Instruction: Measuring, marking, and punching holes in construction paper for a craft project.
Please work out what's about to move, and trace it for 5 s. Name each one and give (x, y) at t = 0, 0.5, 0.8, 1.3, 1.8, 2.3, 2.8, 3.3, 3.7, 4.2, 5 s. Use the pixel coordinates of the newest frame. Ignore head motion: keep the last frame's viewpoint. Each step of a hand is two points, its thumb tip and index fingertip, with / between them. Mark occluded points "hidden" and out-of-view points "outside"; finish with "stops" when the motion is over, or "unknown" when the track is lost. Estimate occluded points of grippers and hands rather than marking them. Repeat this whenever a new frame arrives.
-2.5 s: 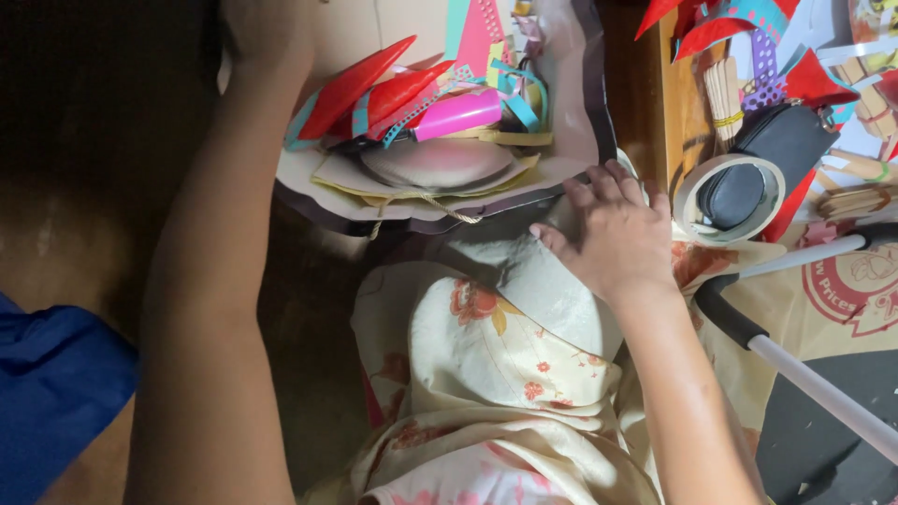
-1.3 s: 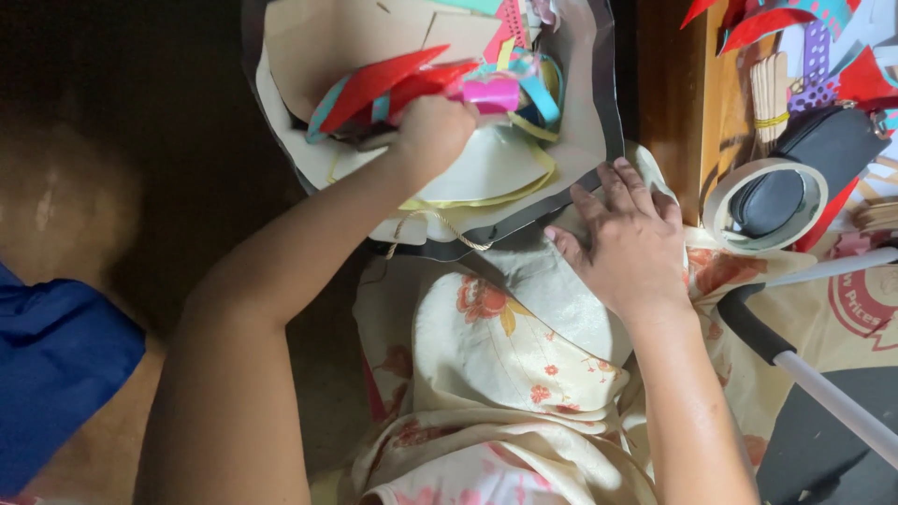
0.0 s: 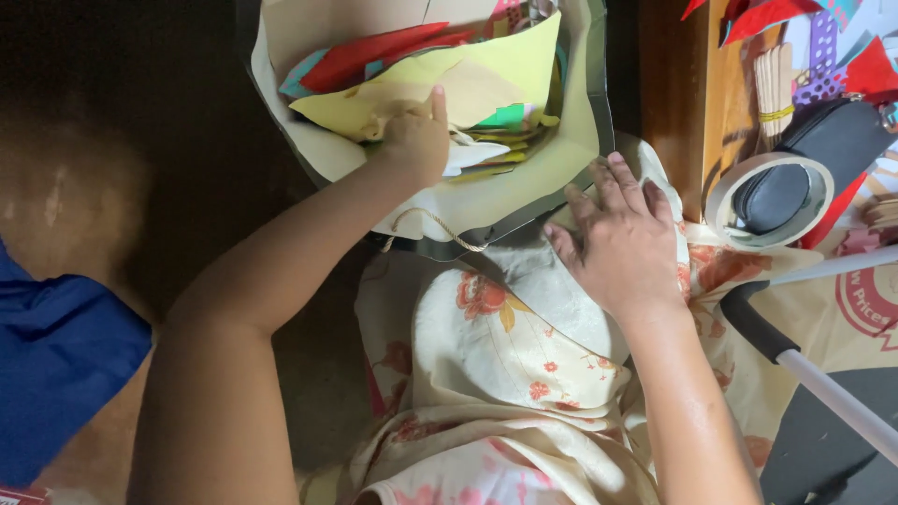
yellow paper sheets: (435, 87) (455, 109) (443, 105) (455, 139) (457, 138) (443, 104) (478, 120) (478, 120) hidden hidden hidden
left hand: (433, 145)/(432, 90) (425, 145)/(419, 141) (390, 116)/(397, 123) (424, 149)/(419, 144) (430, 150)/(426, 145) (431, 147)/(430, 150) (492, 164)/(492, 163) (814, 224)/(858, 201) outside outside outside
right hand: (550, 224)/(575, 188) (545, 224)/(569, 185) (545, 228)/(570, 192) (537, 238)/(559, 206) (537, 237)/(556, 205) (536, 242)/(559, 207) (563, 261)/(587, 209) outside outside outside outside

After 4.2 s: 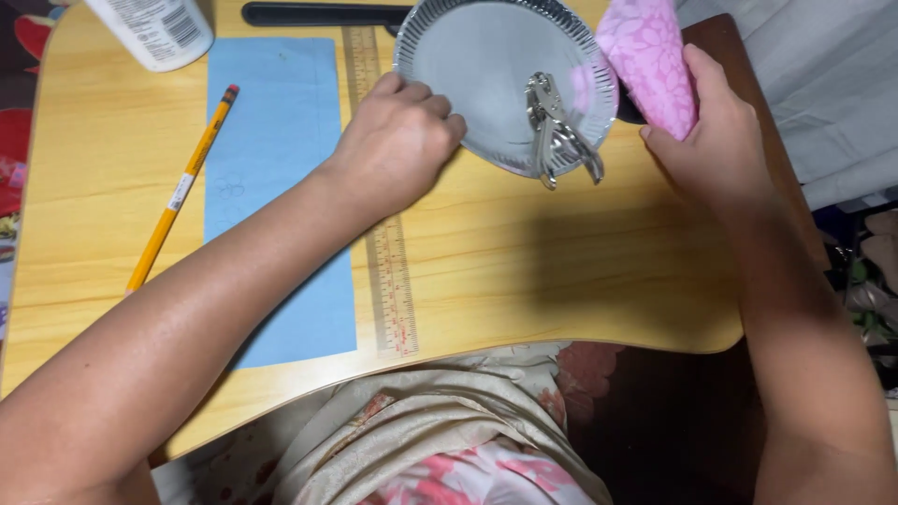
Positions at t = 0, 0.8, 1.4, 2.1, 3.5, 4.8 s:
metal hole punch: (558, 129) (558, 129) (511, 114) (343, 100) (428, 88) (327, 26)
pink patterned paper cone: (652, 63) (777, 127) (666, 123) (635, 93) stops
silver paper plate: (505, 81) (466, 79) (466, 79) (469, 81) (498, 57) (497, 41)
left hand: (447, 131)/(442, 127) (537, 154)/(505, 75) (459, 143)/(460, 75) (312, 112)/(330, 89) (399, 125)/(416, 92) (311, 86)/(306, 39)
right hand: (656, 133)/(695, 49) (759, 110)/(767, 67) (631, 136)/(651, 93) (490, 184)/(474, 145) (547, 146)/(537, 135) (443, 247)/(416, 184)

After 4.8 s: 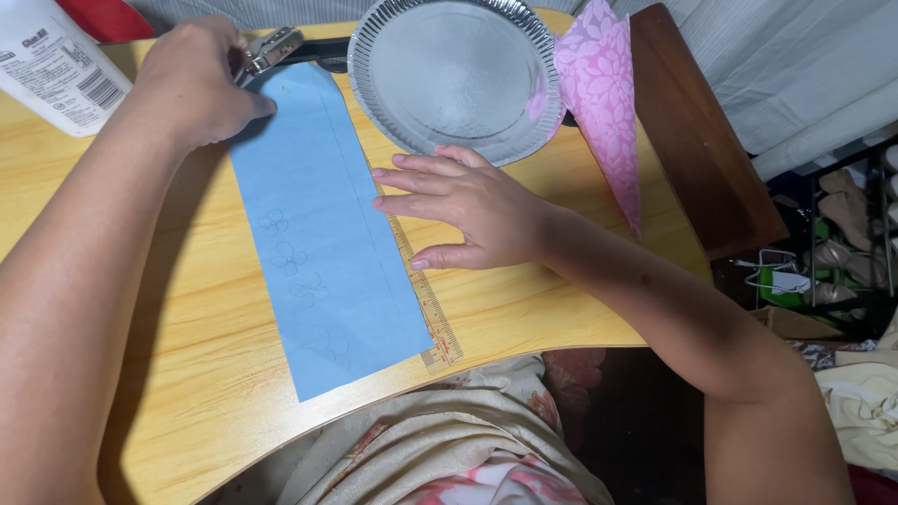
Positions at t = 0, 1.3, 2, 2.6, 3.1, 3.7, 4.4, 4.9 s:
blue paper strip: (326, 231) (348, 182) (390, 111) (368, 193) (366, 207) (356, 205) (370, 196) (360, 161)
metal hole punch: (264, 56) hidden (221, 120) (268, 147) (288, 139) (309, 158) (290, 137) (173, 137)
left hand: (260, 113)/(248, 65) outside (231, 99)/(265, 84) (303, 193)/(294, 156) (289, 208)/(307, 174) (278, 195)/(294, 168) (270, 193)/(275, 126) (204, 126)/(223, 139)
right hand: (417, 267)/(381, 206) (401, 139)/(383, 107) (448, 103)/(452, 50) (416, 127)/(415, 52) (424, 121)/(435, 30) (457, 84)/(446, 77) (454, 95)/(479, 36) (443, 105)/(466, 20)

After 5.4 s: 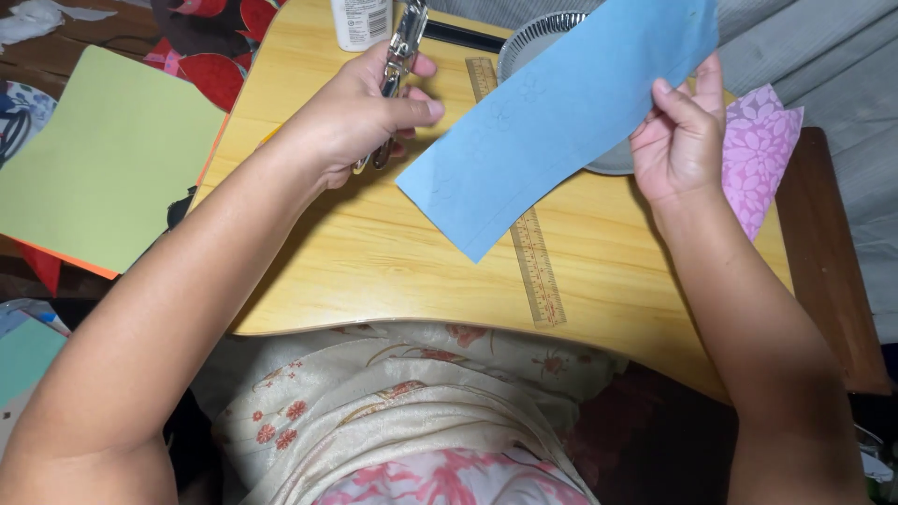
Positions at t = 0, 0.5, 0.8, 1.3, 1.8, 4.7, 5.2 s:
blue paper strip: (568, 112) (578, 118) (593, 114) (611, 103) (591, 123) hidden hidden
metal hole punch: (397, 77) (457, 92) (439, 100) (438, 151) (439, 157) hidden hidden
left hand: (434, 113)/(436, 74) (471, 142)/(486, 103) (418, 131)/(422, 116) (416, 165)/(425, 146) (426, 166)/(430, 150) unknown
right hand: (659, 88)/(694, 32) (596, 147)/(602, 104) (607, 142)/(639, 89) (606, 147)/(645, 95) (603, 148)/(623, 99) unknown

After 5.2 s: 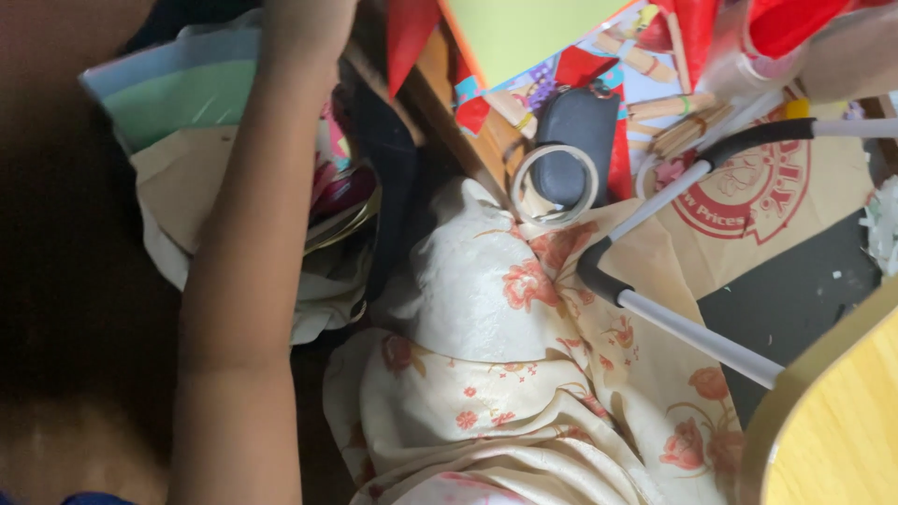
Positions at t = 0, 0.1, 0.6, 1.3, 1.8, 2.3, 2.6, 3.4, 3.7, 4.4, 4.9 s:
paper gift bag: (246, 189) (246, 189) (301, 212) (263, 208) (279, 201) (271, 204) (274, 204) (255, 202) (266, 205) (265, 203) (271, 199)
bunch of red paper cones: hidden hidden (247, 224) (247, 224) (247, 224) (213, 209) (242, 207) (418, 102) (447, 77) stops
yellow paper sheets: hidden hidden (288, 270) (221, 172) (270, 292) stops
stack of paper plates: hidden hidden (318, 240) (302, 241) (290, 242) stops

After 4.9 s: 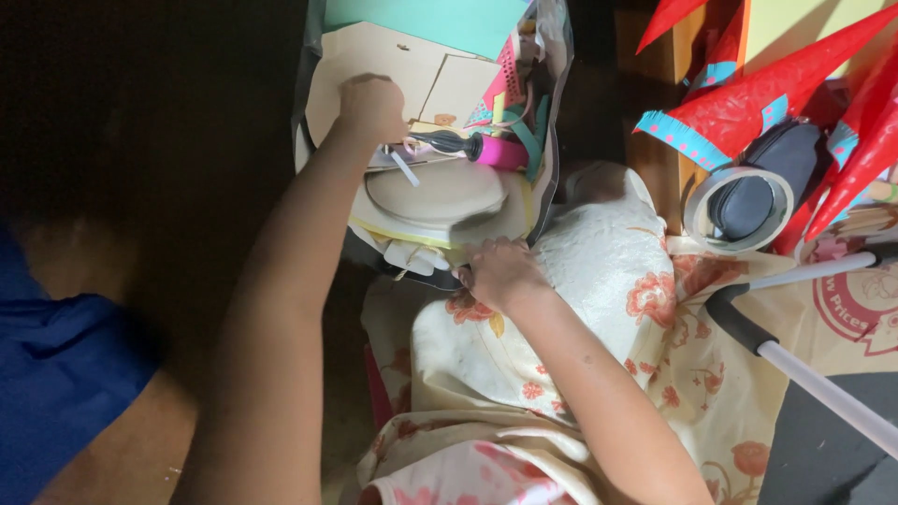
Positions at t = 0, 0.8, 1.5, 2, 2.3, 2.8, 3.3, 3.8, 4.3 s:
paper gift bag: (432, 147) (434, 150) (435, 147) (429, 151) (429, 129) (452, 142) (458, 145) stops
yellow paper sheets: (428, 241) (428, 241) (428, 241) (428, 241) (416, 176) (433, 234) (418, 164) (420, 164) (417, 153)
stack of paper plates: (438, 196) (433, 196) (421, 160) (425, 165) (423, 154) (437, 168) (470, 134) (467, 133) (462, 130)
left hand: (392, 128)/(383, 120) (351, 128)/(345, 123) (346, 102)/(345, 101) (391, 248)/(352, 202) (380, 188)/(354, 158) (382, 248)/(358, 218) (397, 233)/(371, 224) (421, 260)/(427, 238) (438, 199)/(399, 166)
right hand: (463, 268)/(480, 257) (456, 253)/(465, 170) (488, 166)/(496, 169) (417, 209)/(478, 123) (483, 180)/(478, 161) (462, 212)/(502, 139) (508, 179)/(508, 157) (516, 163)/(504, 137) (514, 163)/(500, 133)

